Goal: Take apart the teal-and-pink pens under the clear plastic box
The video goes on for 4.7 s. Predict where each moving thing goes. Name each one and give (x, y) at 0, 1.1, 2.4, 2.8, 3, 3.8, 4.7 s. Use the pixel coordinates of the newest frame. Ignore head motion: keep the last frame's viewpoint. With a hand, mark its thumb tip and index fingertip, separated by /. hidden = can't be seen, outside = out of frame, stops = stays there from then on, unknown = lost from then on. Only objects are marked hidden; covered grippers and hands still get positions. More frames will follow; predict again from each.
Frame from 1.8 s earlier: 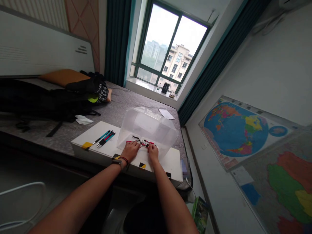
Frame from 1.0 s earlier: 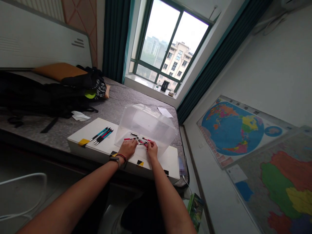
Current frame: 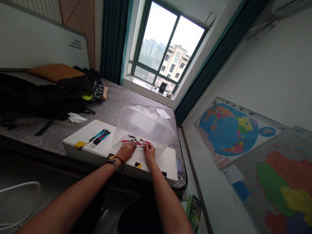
right hand: (146, 143)/(145, 146) (142, 144)/(141, 151) (143, 143)/(142, 151) (143, 144)/(141, 150) (142, 145)/(141, 149) stops

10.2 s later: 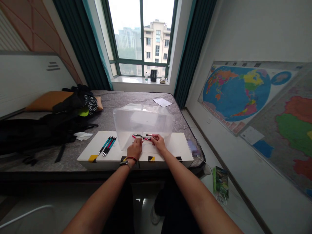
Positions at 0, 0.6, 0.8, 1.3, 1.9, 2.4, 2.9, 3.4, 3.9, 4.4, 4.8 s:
right hand: (151, 138)/(153, 137) (150, 138)/(150, 139) (150, 138)/(150, 138) (154, 135)/(154, 136) (150, 137)/(150, 138) (150, 138)/(151, 139) (156, 133)/(154, 138) (148, 140)/(148, 139) (151, 137)/(152, 137) (152, 136)/(152, 136) (150, 138)/(151, 141)

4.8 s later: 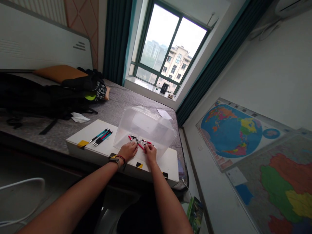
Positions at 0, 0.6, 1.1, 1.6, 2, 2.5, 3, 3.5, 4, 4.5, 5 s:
left hand: (138, 148)/(137, 149) (131, 139)/(132, 144) (128, 138)/(131, 143) (127, 139)/(131, 142) (127, 138)/(130, 142) (128, 139)/(131, 143) (134, 147)/(135, 148) (131, 148)/(137, 146) (131, 148)/(139, 147) (131, 146)/(139, 138) (132, 146)/(137, 138)
right hand: (146, 145)/(145, 147) (146, 145)/(145, 148) (135, 151)/(135, 151) (126, 155)/(125, 154) (127, 157)/(125, 154) (141, 150)/(140, 149) (141, 151)/(140, 150) (141, 151)/(141, 150) (141, 152)/(141, 150) (150, 140)/(148, 142) (148, 146)/(148, 145)

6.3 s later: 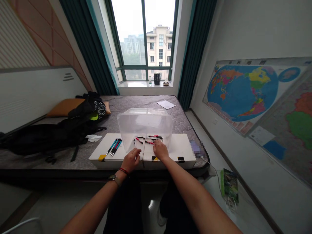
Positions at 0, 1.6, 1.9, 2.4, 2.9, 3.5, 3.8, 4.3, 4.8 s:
teal pen with black grip: (115, 146) (105, 133) (142, 147) (147, 146) stops
left hand: (138, 155)/(142, 152) (109, 138)/(107, 136) (143, 149)/(142, 148) (146, 147)/(147, 146) stops

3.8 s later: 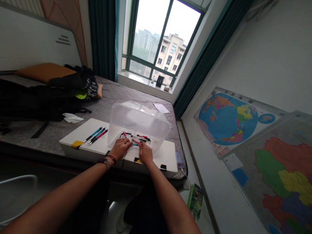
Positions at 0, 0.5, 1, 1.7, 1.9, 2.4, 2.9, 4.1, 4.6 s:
right hand: (141, 145)/(140, 146) (141, 144)/(140, 147) (141, 144)/(140, 144) (141, 144)/(140, 144) (141, 144)/(140, 146) (142, 144)/(141, 146) (141, 144)/(141, 146) (134, 130)/(133, 131) (143, 141)/(141, 145)

